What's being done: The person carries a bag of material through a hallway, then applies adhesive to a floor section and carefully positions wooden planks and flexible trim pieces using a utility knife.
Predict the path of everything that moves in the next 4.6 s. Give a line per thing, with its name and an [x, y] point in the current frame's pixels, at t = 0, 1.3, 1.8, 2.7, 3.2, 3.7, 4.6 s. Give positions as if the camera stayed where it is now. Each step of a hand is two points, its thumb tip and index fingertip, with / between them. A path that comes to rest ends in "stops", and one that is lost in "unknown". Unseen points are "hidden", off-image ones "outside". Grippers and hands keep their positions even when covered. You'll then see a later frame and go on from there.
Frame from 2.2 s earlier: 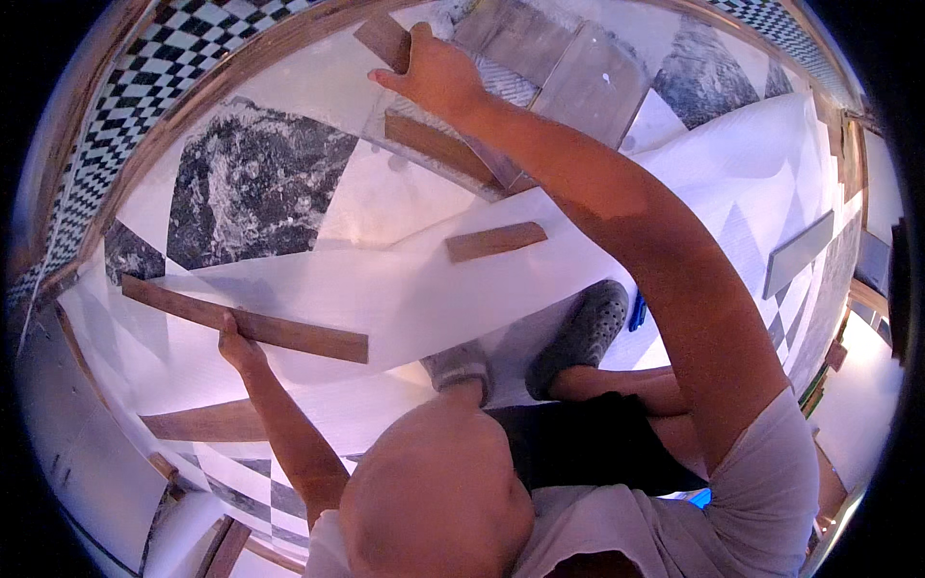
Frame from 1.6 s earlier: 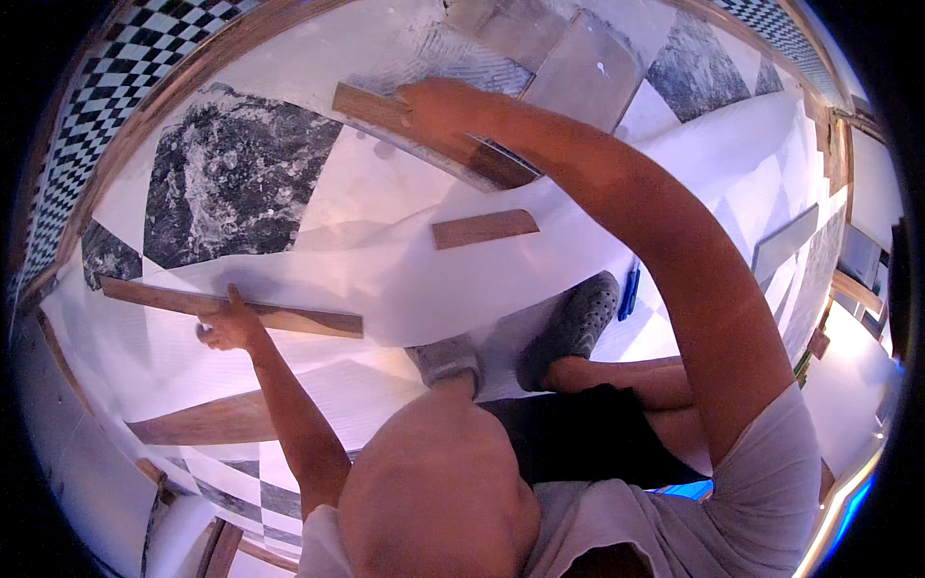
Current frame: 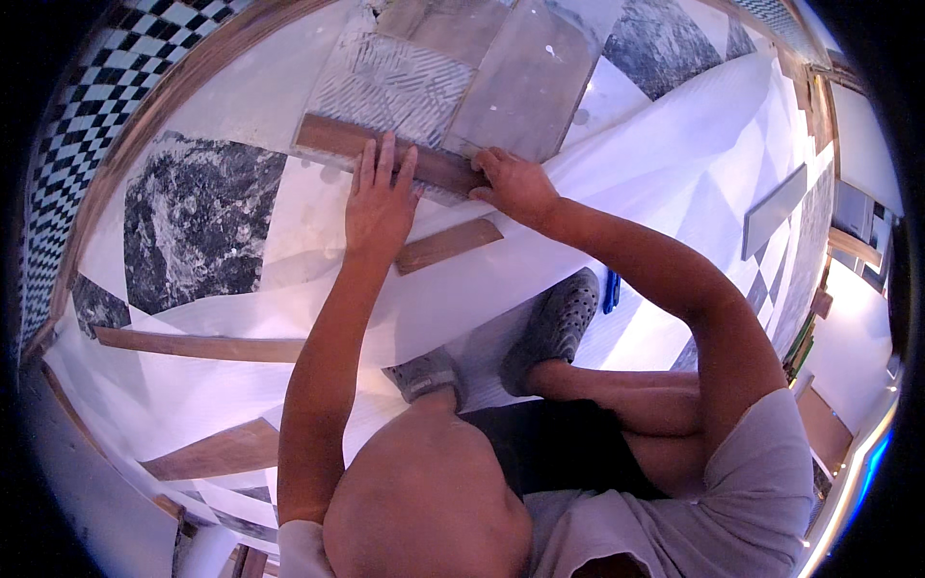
long wood-grain plank with grey backing: [210, 347] [210, 347] [210, 347] [210, 347] [208, 349] [261, 290] [543, 163]
left hand: [416, 191]/[413, 150] [393, 177]/[400, 139] [395, 175]/[401, 141] [272, 312]/[267, 287] [248, 363]/[245, 341] [258, 322]/[254, 273] [493, 165]/[515, 123]
right hand: [476, 194]/[480, 165] [477, 198]/[483, 167] [545, 264]/[532, 240] [492, 198]/[492, 186] [498, 214]/[493, 202] [406, 244]/[396, 191] [644, 246]/[650, 202]

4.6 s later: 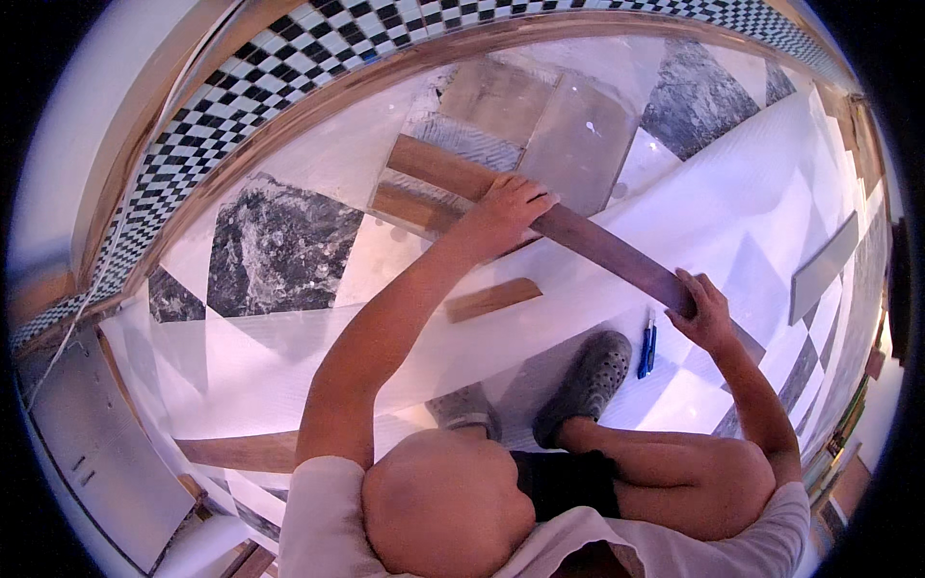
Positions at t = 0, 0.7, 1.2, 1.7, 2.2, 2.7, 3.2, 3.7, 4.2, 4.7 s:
long wood-grain plank with grey backing: [578, 234] [573, 221] [560, 209] [564, 218] [567, 221] [576, 220] [561, 217] [559, 216] [564, 218] [570, 217]
blue utility knife: [647, 347] [647, 347] [647, 347] [647, 347] [654, 353] [524, 214] [499, 209] [498, 208] [488, 225] [463, 256]
left hand: [536, 235]/[554, 198] [468, 189]/[467, 159] [477, 194]/[471, 159] [472, 191]/[468, 156] [464, 180]/[465, 157] [474, 166]/[466, 153] [472, 167]/[463, 155] [474, 168]/[464, 156] [471, 168]/[463, 154] [471, 183]/[468, 153]
right hand: [675, 312]/[680, 269] [652, 282]/[651, 244] [526, 208]/[536, 185] [583, 244]/[588, 232] [648, 363]/[663, 360] [507, 235]/[522, 238] [486, 224]/[500, 233] [483, 228]/[499, 233] [478, 246]/[492, 247] [508, 228]/[526, 219]

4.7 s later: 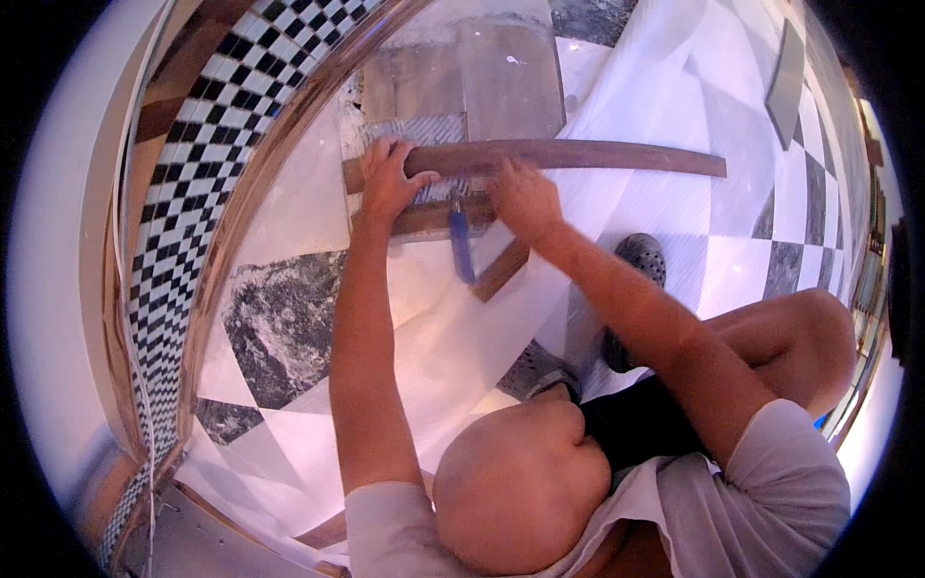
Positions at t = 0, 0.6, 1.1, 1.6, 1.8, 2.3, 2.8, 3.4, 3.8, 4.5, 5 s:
long wood-grain plank with grey backing: [538, 153] [552, 139] [543, 139] [579, 133] [583, 134] [589, 97] [574, 121] [526, 133] [512, 136] stops
blue utility knife: [461, 241] [461, 241] [461, 241] [461, 241] [461, 241] [461, 241] [461, 241] [461, 241] [461, 241] [466, 223] [476, 237]
short cut wood-grain plank piece: hidden hidden hidden [405, 146] [397, 160] [412, 172] [405, 177] [422, 182] stops
left hand: [432, 171]/[414, 146] [420, 161]/[398, 157] [432, 167]/[402, 162] [379, 170]/[378, 153] [396, 179]/[405, 158] [412, 192]/[420, 163] [408, 196]/[415, 166] [361, 201]/[354, 185] [371, 196]/[349, 168] [389, 190]/[395, 149] [382, 182]/[393, 153]
right hand: [487, 192]/[499, 175] [489, 153]/[485, 142] [452, 130]/[464, 106] [455, 133]/[467, 104] [494, 165]/[489, 127] [539, 114]/[516, 73] [519, 140]/[494, 104] [420, 172]/[411, 149] [398, 179]/[396, 157] [455, 263]/[458, 241] [479, 260]/[480, 232]

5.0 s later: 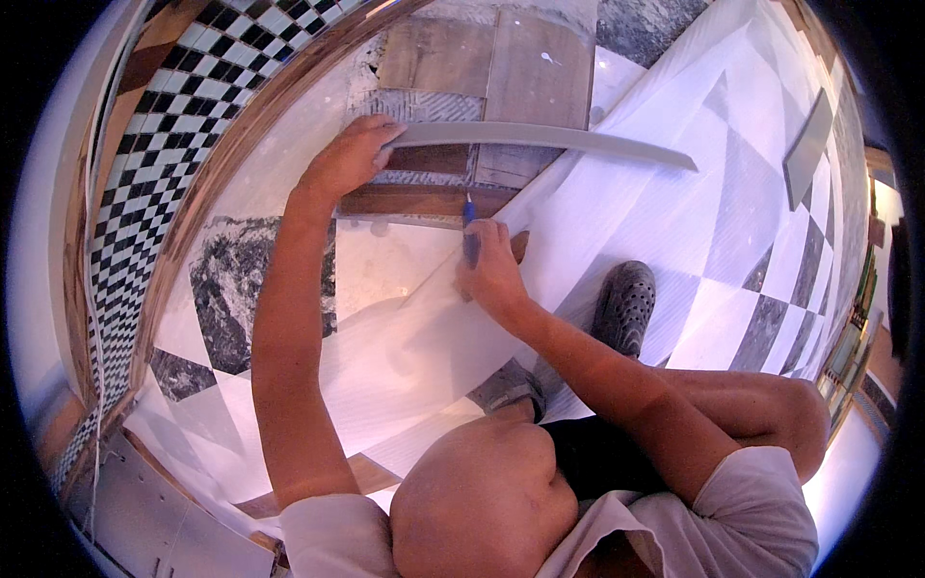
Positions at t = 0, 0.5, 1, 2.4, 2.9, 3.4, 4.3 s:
long wood-grain plank with grey backing: [535, 134] [528, 136] [523, 155] [523, 164] [528, 148] [541, 141] [584, 144]
blue utility knife: [470, 231] [484, 226] [492, 198] [467, 218] [445, 240] stops
left hand: [381, 155]/[398, 125] [410, 159]/[404, 117] [405, 170]/[410, 129] [400, 175]/[404, 134] [397, 148]/[397, 131] [418, 138]/[389, 131] [397, 178]/[401, 158]
right hand: [467, 256]/[474, 227] [487, 253]/[501, 217] [486, 224]/[503, 202] [460, 258]/[471, 242] [495, 154]/[503, 140] [473, 104]/[495, 77] [526, 149]/[525, 115]

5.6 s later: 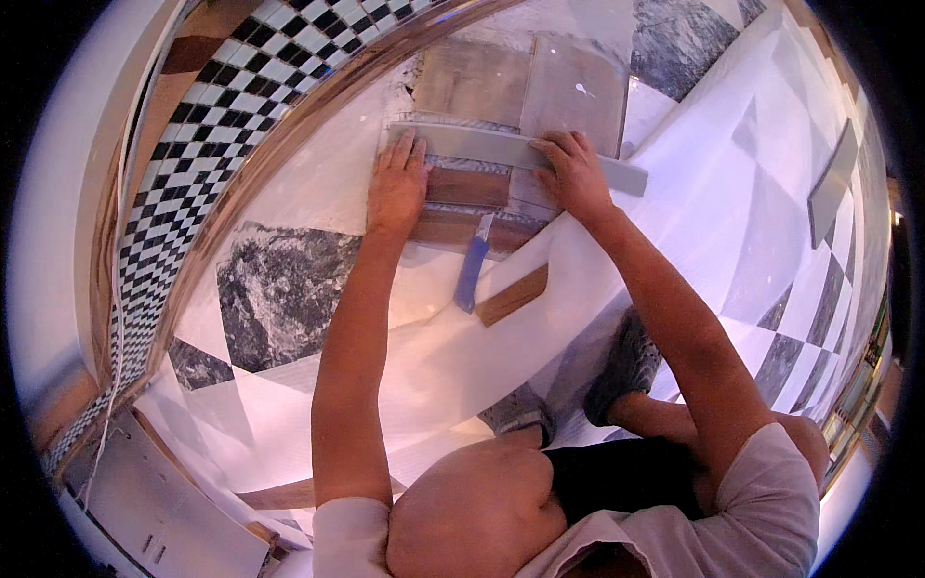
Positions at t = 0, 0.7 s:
left hand: [429, 167]/[420, 138] [447, 160]/[452, 127]
right hand: [542, 171]/[540, 143] [518, 201]/[522, 185]

